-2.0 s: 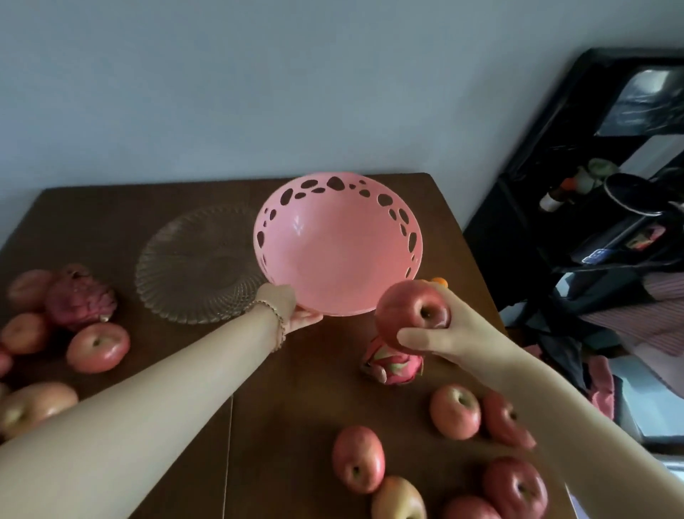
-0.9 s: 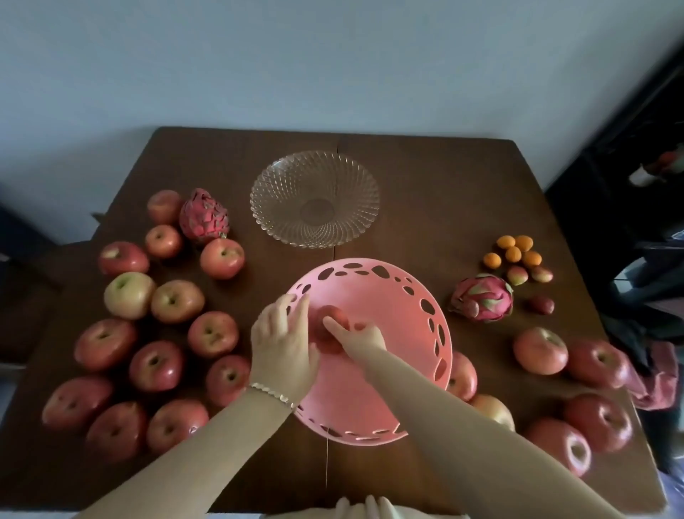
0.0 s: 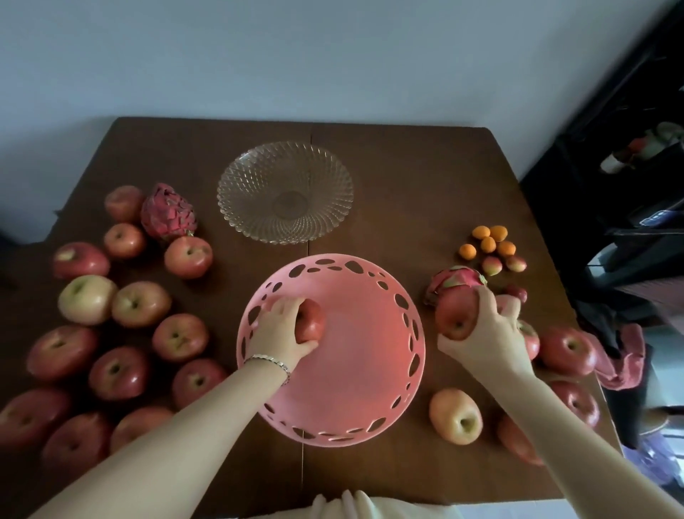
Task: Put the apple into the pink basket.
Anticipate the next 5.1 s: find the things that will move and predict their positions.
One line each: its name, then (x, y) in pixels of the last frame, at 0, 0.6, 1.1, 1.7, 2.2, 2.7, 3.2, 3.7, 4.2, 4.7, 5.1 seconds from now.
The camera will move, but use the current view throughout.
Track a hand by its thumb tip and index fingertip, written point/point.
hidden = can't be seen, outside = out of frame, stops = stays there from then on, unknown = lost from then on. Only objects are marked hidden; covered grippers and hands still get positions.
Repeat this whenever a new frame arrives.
red apple: (457, 312) (344, 316) (351, 313) stops
yellowish apple: (455, 416) (455, 416) (455, 416) (463, 341) (321, 363) (318, 369) (316, 367) (322, 367) (326, 370) (317, 373) (317, 373)
red-orange apple: (526, 339) (526, 339) (526, 339) (526, 339) (526, 339) (501, 326) (355, 359) (358, 361) (368, 357) stops
red apple: (518, 439) (518, 439) (518, 439) (518, 439) (518, 439) (518, 439) (518, 439) (518, 439) (518, 439) (490, 370) (445, 363)
red apple: (574, 405) (574, 405) (574, 405) (574, 405) (574, 405) (574, 405) (574, 405) (574, 405) (574, 405) (574, 405) (557, 391)
left hand: (315, 342)/(302, 298) (306, 338)/(306, 299) (308, 334)/(306, 299) (367, 367)/(369, 301) (339, 384)/(322, 327) (329, 389)/(321, 342) (332, 389)/(289, 309) (341, 379)/(299, 311) (333, 383)/(310, 313) (433, 392)/(418, 326) (468, 353)/(451, 336)
right hand: (436, 338)/(471, 287) (343, 349)/(348, 294) (431, 312)/(424, 284) (430, 341)/(456, 321) (454, 325)/(462, 301) (479, 349)/(503, 304) (361, 387)/(350, 328) (360, 392)/(359, 331) (490, 400)/(476, 349) (479, 409)/(482, 345) (534, 407)/(533, 340)

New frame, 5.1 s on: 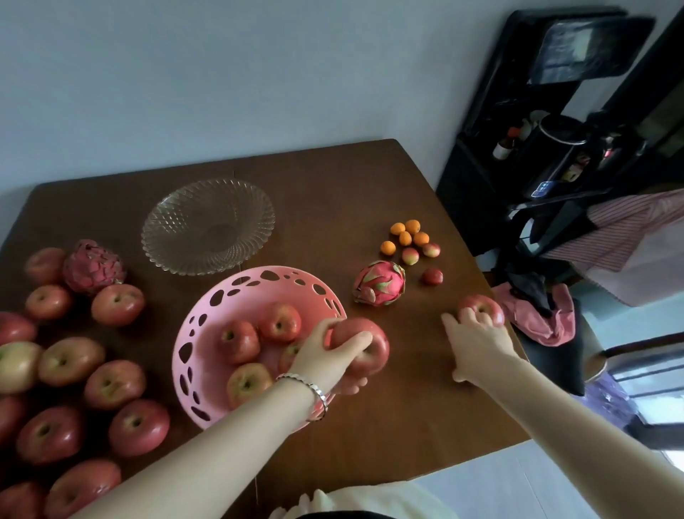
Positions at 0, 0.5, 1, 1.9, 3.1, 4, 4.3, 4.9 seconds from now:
red apple: (359, 347) (308, 336) (245, 291) (240, 291) (241, 297) stops
red apple: (454, 349) (441, 338) (285, 286) (292, 283) (287, 283) stops
red apple: (482, 312) (482, 312) (482, 312) (482, 312) (310, 319) (312, 328) stops
left hand: (369, 332)/(356, 321) (308, 301)/(308, 318) (267, 306)/(241, 281) (302, 290)/(299, 265) (288, 305)/(299, 267) (267, 315)/(266, 275) (294, 385)/(283, 351) (305, 383)/(293, 337)
right hand: (449, 369)/(441, 311) (425, 360)/(431, 315) (276, 319)/(291, 269) (327, 292)/(310, 252) (322, 342)/(297, 294) (320, 353)/(298, 301) (330, 356)/(305, 310) (320, 344)/(299, 299)

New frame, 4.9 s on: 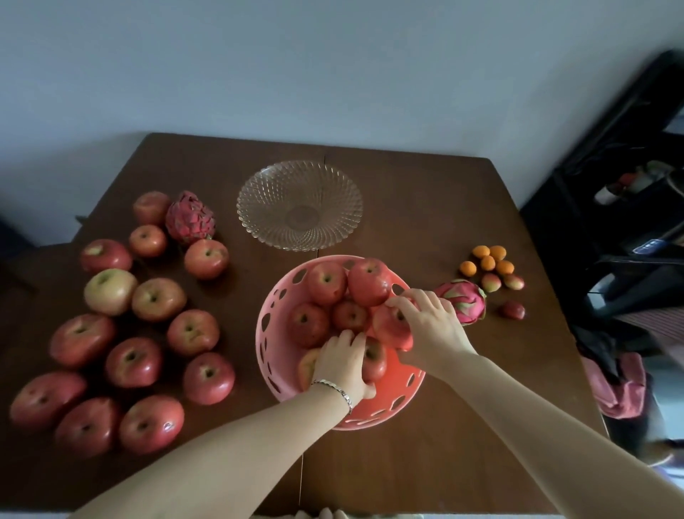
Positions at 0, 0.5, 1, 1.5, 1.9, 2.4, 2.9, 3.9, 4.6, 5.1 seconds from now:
dark red apple: (208, 378) (208, 378) (208, 378) (208, 378) (200, 378) (258, 337) (391, 372) (388, 368) (394, 365) (394, 365)
red-yellow apple: (193, 332) (193, 332) (193, 332) (193, 332) (193, 332) (201, 331) (308, 335) (351, 382) (345, 396) (345, 396)
red apple: (151, 424) (151, 424) (151, 424) (151, 424) (151, 424) (151, 424) (151, 424) (151, 424) (143, 425) (262, 322)
red apple: (134, 363) (134, 363) (134, 363) (134, 363) (134, 363) (134, 363) (134, 363) (134, 363) (145, 359) (166, 356)
left hand: (371, 382)/(365, 333) (389, 376)/(359, 330) (381, 373)/(357, 336) (338, 334)/(338, 315) (167, 339)/(170, 314) (201, 354)/(219, 311) (325, 363)/(313, 298) (369, 406)/(355, 359) (129, 365)/(134, 330) (167, 377)/(165, 326)
right hand: (398, 349)/(385, 298) (398, 352)/(380, 304) (398, 344)/(387, 293) (361, 326)/(360, 287) (193, 399)/(217, 352) (243, 371)/(261, 306) (400, 427)/(379, 357) (382, 395)/(372, 347) (128, 467)/(147, 393) (229, 356)/(248, 293)

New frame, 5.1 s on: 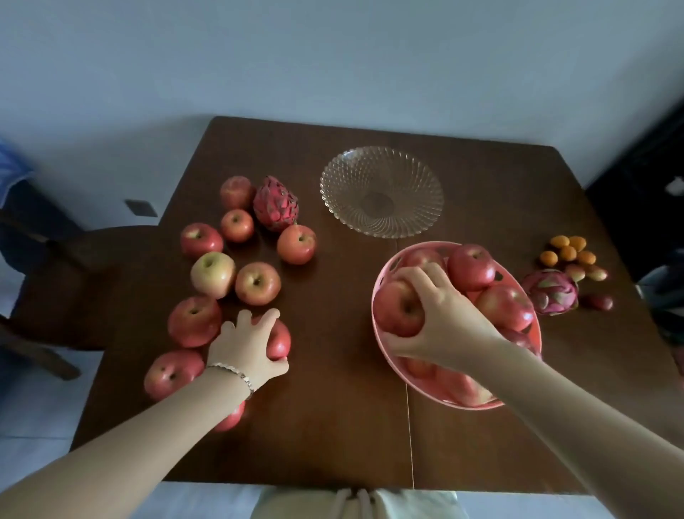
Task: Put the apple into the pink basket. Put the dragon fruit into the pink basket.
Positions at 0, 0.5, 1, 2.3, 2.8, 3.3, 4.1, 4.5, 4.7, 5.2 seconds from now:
red apple: (401, 307) (413, 347) (421, 345) stops
red apple: (271, 338) (385, 292) (396, 298) (400, 287) (402, 289) (403, 286) (396, 286) stops
pink dragon fruit with green scales: (550, 292) (550, 292) (550, 292) (541, 291) (551, 242) (441, 308) (481, 300) stops
small green-red nectarine: (575, 273) (575, 273) (575, 273) (575, 273) (575, 273) (575, 273) (575, 273) (580, 268) (574, 270) (545, 244)
small red-yellow nectarine: (596, 273) (596, 273) (596, 273) (596, 273) (596, 273) (596, 273) (596, 273) (600, 270) (589, 275) (582, 261)
left hand: (286, 358)/(276, 310) (392, 315)/(404, 262) (394, 322)/(417, 278) (424, 295)/(409, 257) (419, 303)/(405, 254) (409, 306)/(403, 255) (592, 273)/(593, 272) (569, 284)/(585, 266) (566, 277)/(575, 269) (561, 248)/(552, 231)
right hand: (379, 339)/(387, 279) (411, 374)/(399, 311) (448, 300)/(438, 281) (553, 315)/(520, 269) (530, 264)/(547, 214) (443, 336)/(436, 274) (583, 301)/(583, 285) (601, 270)/(609, 264) (590, 276)/(596, 270) (579, 265)/(574, 260)

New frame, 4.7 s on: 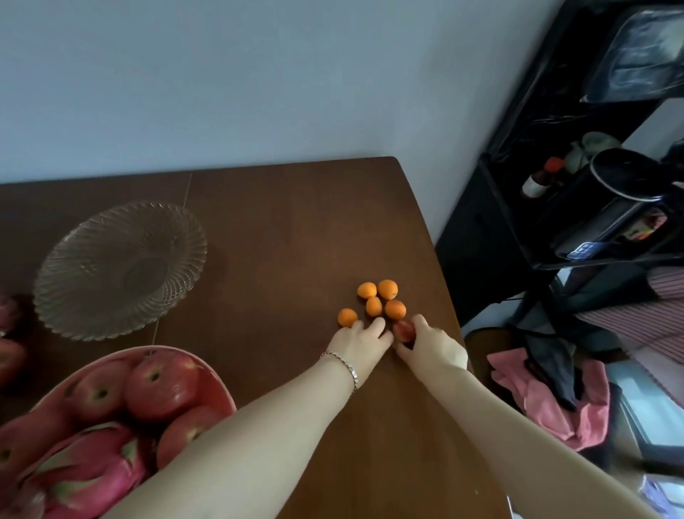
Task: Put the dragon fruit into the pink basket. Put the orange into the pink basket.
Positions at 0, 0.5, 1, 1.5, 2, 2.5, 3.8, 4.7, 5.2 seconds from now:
small green-red nectarine: (379, 330) (209, 361) (112, 400) (107, 402) (102, 403) stops
small red-yellow nectarine: (404, 331) (297, 362) (148, 416) (141, 434) stops
small orange: (347, 318) (347, 318) (347, 318) (347, 318) (347, 318) (347, 315) outside outside outside
small orange: (374, 306) (374, 306) (374, 306) (374, 306) (374, 306) (374, 306) outside outside outside
handful of small oranges: (386, 293) (386, 293) (386, 293) (386, 293) (386, 293) (374, 291) (196, 461) (162, 482) (100, 514)
left hand: (362, 345)/(382, 328) (220, 369)/(218, 339) (107, 410)/(135, 372) (102, 452)/(144, 423) (171, 393)/(200, 370) (333, 334)/(345, 297) outside/(39, 498) outside/(63, 515) outside
right hand: (398, 336)/(413, 323) (274, 378)/(292, 360) (128, 429)/(139, 381) (126, 499)/(132, 442) (252, 395)/(257, 361) (358, 304)/(375, 273) (136, 475)/(164, 471) outside/(112, 501) outside

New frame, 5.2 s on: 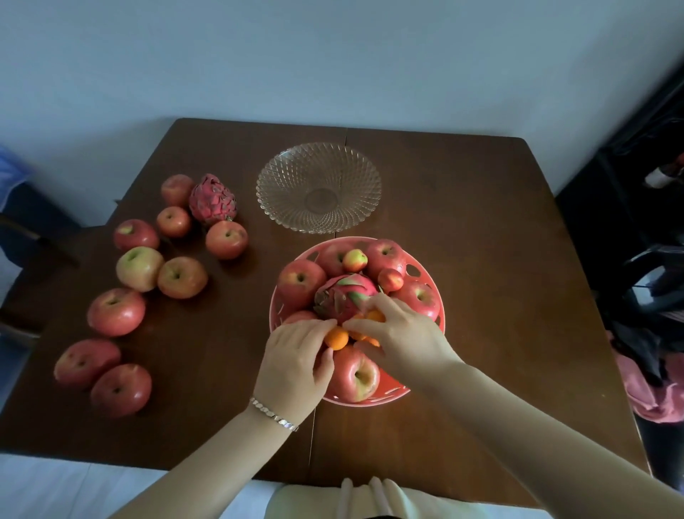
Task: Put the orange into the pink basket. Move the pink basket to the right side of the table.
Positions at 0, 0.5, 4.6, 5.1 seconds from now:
small orange: (337, 338) (358, 332) (439, 174) (439, 174)
handful of small oranges: (377, 318) (436, 322) (477, 205) (477, 205)
left hand: (334, 348)/(336, 331) (357, 343)/(362, 316) unknown
right hand: (361, 350)/(345, 335) (421, 329)/(422, 310) (397, 253)/(385, 248) (375, 313)/(360, 309)

